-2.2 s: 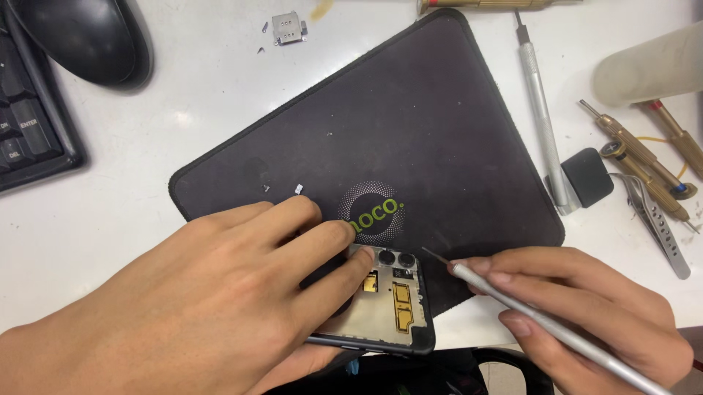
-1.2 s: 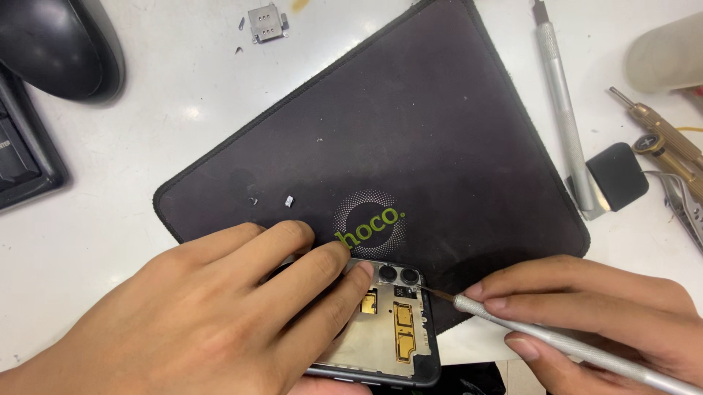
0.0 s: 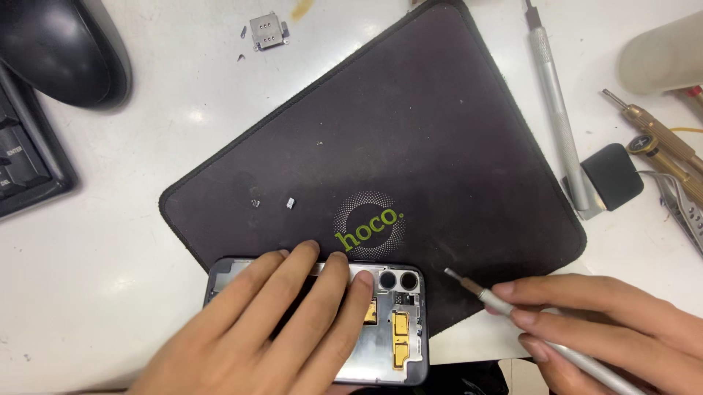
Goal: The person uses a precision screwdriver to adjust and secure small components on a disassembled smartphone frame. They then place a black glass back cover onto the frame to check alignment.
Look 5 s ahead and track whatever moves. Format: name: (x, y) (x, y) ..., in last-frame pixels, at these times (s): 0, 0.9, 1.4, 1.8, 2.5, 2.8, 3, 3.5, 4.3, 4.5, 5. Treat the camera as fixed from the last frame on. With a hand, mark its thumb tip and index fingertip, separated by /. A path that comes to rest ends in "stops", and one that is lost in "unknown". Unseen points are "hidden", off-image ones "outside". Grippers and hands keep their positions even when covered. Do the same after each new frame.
disassembled smartphone frame: (319, 319) (314, 320) (316, 327) (310, 329) (314, 327) (322, 325) (316, 325) (320, 314) (320, 317) (287, 368) (321, 372)
silver precision blade tool: (560, 349) (502, 236) (546, 249) stops
left hand: (347, 341)/(354, 274) (360, 380)/(359, 304) (363, 369)/(356, 317) (365, 371)/(361, 320) (360, 385)/(366, 329) (368, 385)/(348, 321) (367, 390)/(343, 308) (329, 385)/(304, 296) (359, 382)/(392, 322) outside/(298, 364) (223, 361)/(349, 303)
right hand: (519, 325)/(513, 305) (518, 280)/(487, 235) (439, 323)/(425, 290) (432, 322)/(424, 294) (426, 312)/(420, 288) (437, 303)/(416, 271) (456, 287)/(433, 249) (516, 252)/(511, 236) (514, 251)/(510, 235) (520, 246)/(517, 230) (527, 241)/(524, 224)

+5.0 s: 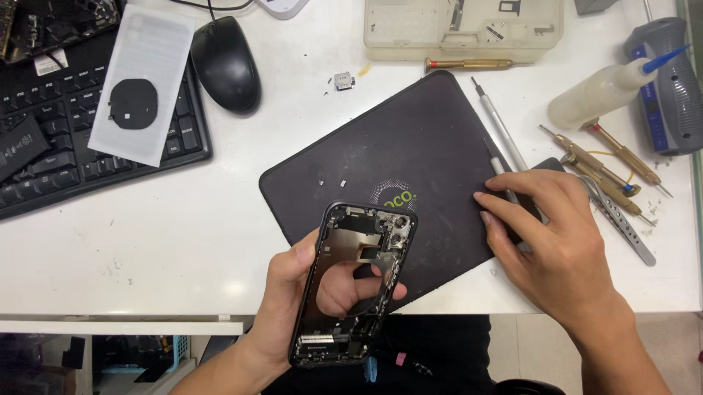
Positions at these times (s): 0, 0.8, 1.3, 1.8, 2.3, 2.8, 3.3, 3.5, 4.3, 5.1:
disassembled smartphone frame: (353, 285) (361, 303) (355, 299) (360, 305) (364, 286) (381, 242) (380, 251) (380, 251) (375, 247) (367, 237)
silver precision blade tool: (512, 194) (512, 194) (512, 194) (512, 194) (512, 194) (512, 194) (512, 194) (512, 194) (504, 211) (383, 297)
left hand: (309, 235)/(377, 229) (316, 253)/(383, 242) (306, 244)/(379, 239) (309, 254)/(375, 239) (405, 334)/(381, 242) (405, 296)/(435, 215) (283, 255)/(264, 262) (277, 275)/(232, 305) (323, 294)/(315, 254) (329, 300)/(306, 231)
right hand: (488, 215)/(483, 197) (490, 216)/(485, 196) (492, 215)/(486, 197) (492, 217)/(487, 197) (490, 220)/(487, 200) (487, 223)/(484, 203) (505, 224)/(497, 207) (510, 229)/(499, 215) (495, 225)/(492, 200) (396, 318)/(366, 274)

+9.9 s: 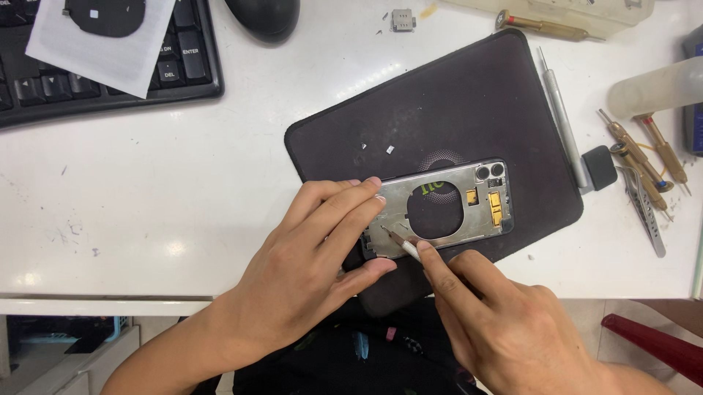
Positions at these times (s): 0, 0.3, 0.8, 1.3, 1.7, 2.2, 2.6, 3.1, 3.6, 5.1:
silver precision blade tool: (437, 274) (438, 275) (439, 276) (438, 276) (443, 273) (438, 277) (435, 275) (466, 285) (465, 281) (460, 277)
left hand: (392, 275)/(379, 201) (392, 278)/(380, 202) (392, 280)/(379, 203) (390, 279)/(378, 202) (391, 280)/(378, 203) (392, 281)/(379, 204) (392, 279)/(380, 202) (392, 279)/(382, 204) (393, 277)/(395, 222) (393, 279)/(398, 224)
right hand: (442, 301)/(425, 245) (443, 303)/(424, 247) (448, 302)/(425, 248) (443, 300)/(425, 249) (444, 298)/(425, 246) (441, 302)/(418, 246) (438, 301)/(420, 244) (468, 305)/(454, 256) (465, 306)/(451, 253) (467, 306)/(448, 250)

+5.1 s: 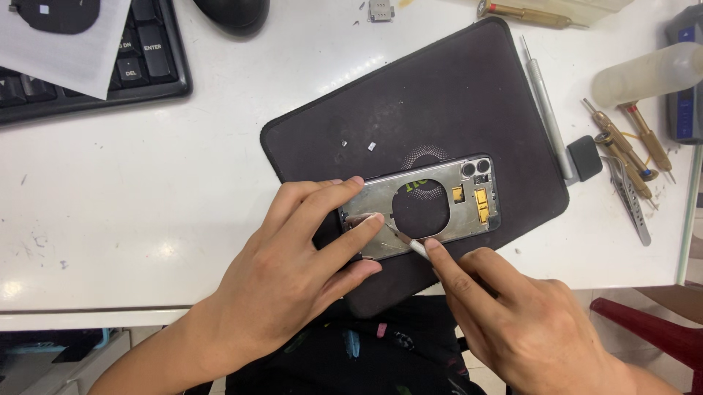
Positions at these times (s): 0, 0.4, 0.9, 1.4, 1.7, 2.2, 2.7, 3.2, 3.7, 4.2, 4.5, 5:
disassembled smartphone frame: (421, 208) (420, 209) (420, 208) (418, 206) (419, 208) (423, 209) (425, 214) (421, 205) (408, 213) stops
silver precision blade tool: (447, 273) (447, 272) (444, 271) (432, 261) (448, 279) (535, 267) (587, 284) (606, 225) (582, 207) (583, 186) (585, 189) (571, 176)
left hand: (377, 279)/(380, 222) (376, 278)/(379, 221) (378, 278)/(380, 222) (377, 277)/(380, 217) (376, 273)/(384, 211) (375, 283)/(385, 238) (366, 300)/(387, 266) (436, 256)/(465, 194) (421, 263)/(458, 205) stops
right hand: (455, 302)/(434, 246) (451, 299)/(431, 244) (452, 298)/(430, 243) (438, 290)/(420, 239) (446, 297)/(432, 248) (521, 258)/(529, 229) (605, 286)/(605, 252) (577, 226)/(563, 207) (560, 200)/(670, 163) (552, 176)/(655, 146) (550, 178)/(666, 158) (543, 168)/(643, 132)

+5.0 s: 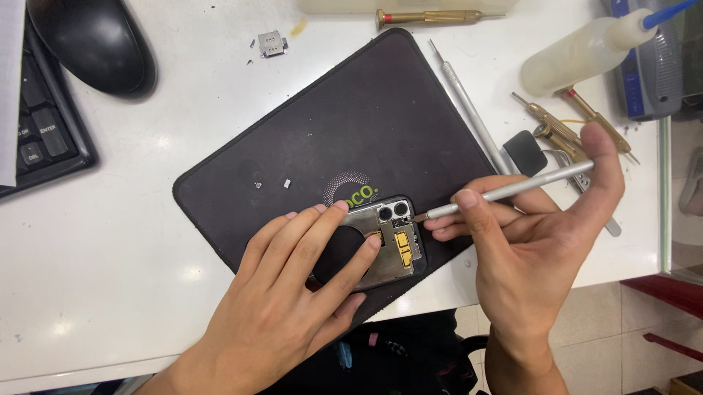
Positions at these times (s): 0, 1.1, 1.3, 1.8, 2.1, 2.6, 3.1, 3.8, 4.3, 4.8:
silver precision blade tool: (509, 191) (507, 190) (508, 190) (519, 199) (526, 207) (533, 214) (533, 210) (535, 210) (544, 240) (456, 341)
tiny silver rectangular component: (287, 183) (287, 183) (287, 183) (287, 183) (287, 183) (297, 184) (312, 205) (334, 235) (362, 285) (382, 307)
left hand: (357, 302)/(375, 240) (359, 303)/(376, 242) (360, 302)/(376, 242) (362, 308)/(367, 241) (346, 301)/(337, 252) (292, 207)/(287, 196) (299, 207)/(295, 202) (322, 271)/(333, 260) (351, 326)/(360, 317) (373, 354)/(378, 346)
right hand: (473, 186)/(587, 128) (471, 189)/(593, 131) (473, 188)/(596, 133) (489, 195)/(615, 143) (499, 200)/(630, 146) (509, 209)/(641, 155) (510, 207)/(639, 159) (511, 206)/(630, 158) (526, 242)/(620, 163) (397, 340)/(401, 322)

